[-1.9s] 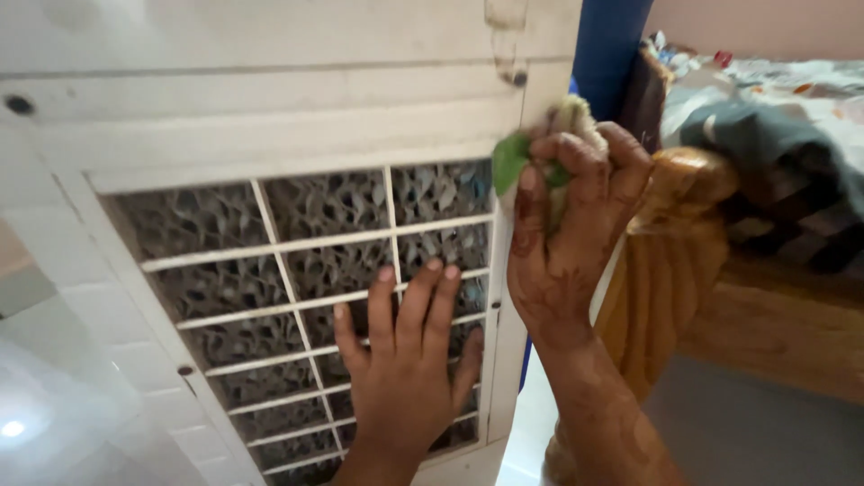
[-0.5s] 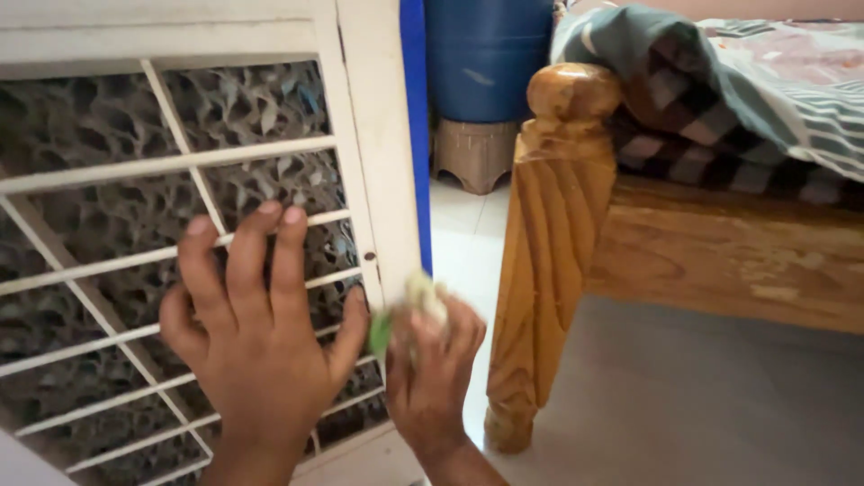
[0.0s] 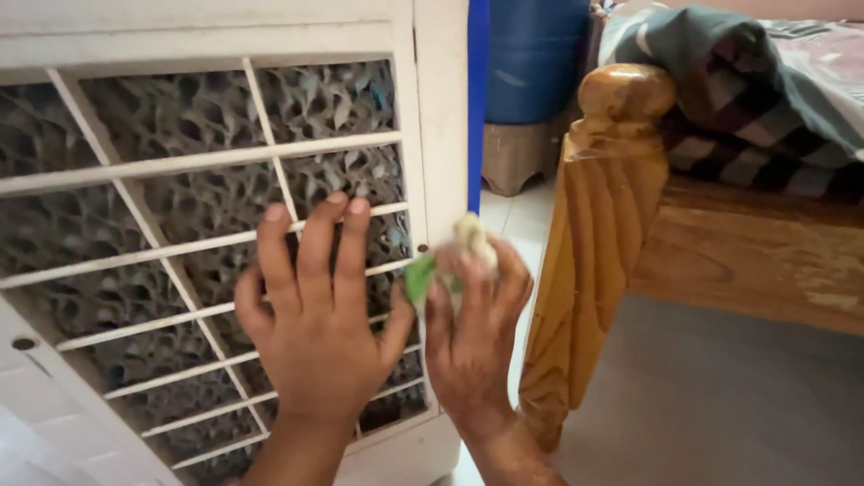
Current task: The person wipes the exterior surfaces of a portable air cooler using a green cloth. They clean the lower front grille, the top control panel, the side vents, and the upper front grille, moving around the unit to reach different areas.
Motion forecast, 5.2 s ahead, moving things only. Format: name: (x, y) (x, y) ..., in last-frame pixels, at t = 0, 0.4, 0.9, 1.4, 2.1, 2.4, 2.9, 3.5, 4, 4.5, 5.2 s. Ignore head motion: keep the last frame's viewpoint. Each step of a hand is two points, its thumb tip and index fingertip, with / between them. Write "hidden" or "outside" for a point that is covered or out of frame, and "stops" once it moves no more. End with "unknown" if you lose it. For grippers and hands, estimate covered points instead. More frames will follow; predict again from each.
green and beige cleaning cloth: (452, 259) (453, 268) (451, 333) (444, 356) (459, 350) (473, 390) (465, 350) (467, 322) (469, 355) (459, 364) (379, 453)
left hand: (392, 278)/(353, 203) (389, 272)/(346, 200) (384, 268)/(339, 198) (385, 275)/(340, 202) (419, 418)/(402, 364) (420, 418)/(403, 363) (418, 417)/(411, 373) (418, 414)/(411, 370) (421, 411)/(411, 371) (417, 419)/(407, 374) outside/(230, 482)
right hand: (438, 300)/(457, 270) (440, 294)/(456, 262) (441, 347)/(454, 316) (439, 376)/(447, 356) (452, 374)/(462, 345) (455, 402)/(474, 373) (452, 380)/(470, 350) (450, 354)/(468, 327) (456, 366)/(476, 340) (447, 382)/(463, 353) (360, 480)/(382, 436)

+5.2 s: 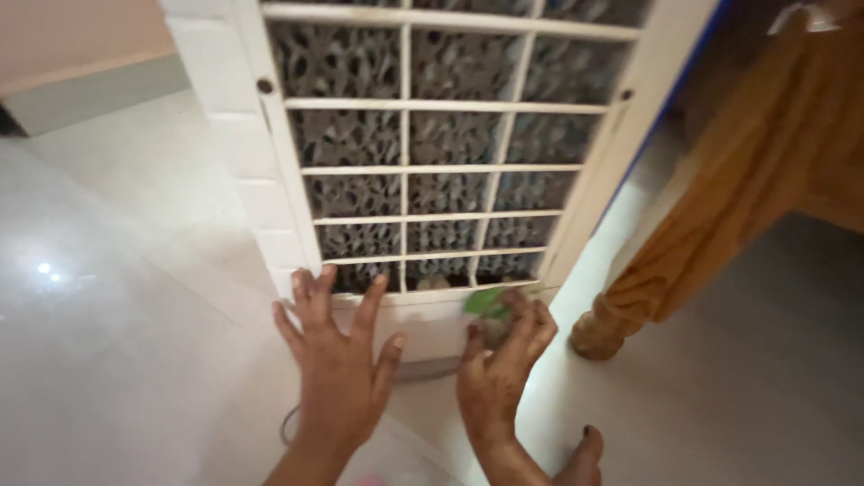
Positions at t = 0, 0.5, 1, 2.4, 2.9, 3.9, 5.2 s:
green and beige cleaning cloth: (495, 309) (457, 329) (447, 324) (467, 333) (420, 336) (560, 332) (515, 338)
left hand: (401, 337)/(377, 281) (361, 320)/(295, 271) (339, 316)/(268, 273) (319, 312)/(250, 281) (355, 317)/(277, 310) stops
right hand: (471, 327)/(502, 295) (452, 339)/(448, 316) (427, 337)/(419, 332) (453, 360)/(431, 335) (412, 352)/(402, 335) (534, 336)/(585, 321) (504, 350)/(525, 325)

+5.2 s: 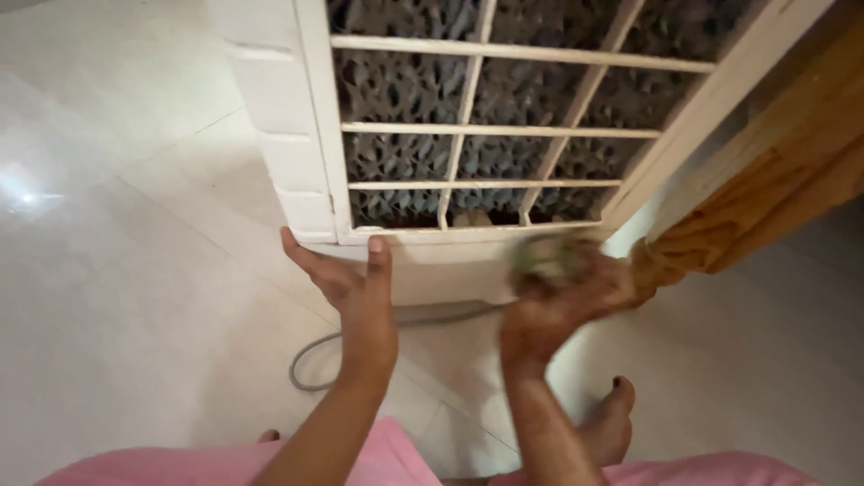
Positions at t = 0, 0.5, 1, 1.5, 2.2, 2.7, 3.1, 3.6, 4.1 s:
green and beige cleaning cloth: (553, 262) (440, 277) (444, 286) (467, 289) (450, 283) (436, 310) (426, 287) (400, 286) (376, 291)
left hand: (381, 235)/(281, 230) (380, 238)/(283, 234) (376, 237)/(282, 235) (384, 240)/(287, 234) (385, 241)/(282, 232) (388, 241)/(283, 235) (398, 239)/(285, 236) (379, 241)/(281, 238) (331, 238)/(277, 227)
right hand: (538, 276)/(568, 248) (448, 310)/(442, 272) (442, 295)/(477, 266) (490, 280)/(472, 264) (466, 273)/(481, 259) (447, 288)/(440, 279) (433, 282)/(444, 270) (413, 274)/(400, 261) (392, 278)/(368, 271)

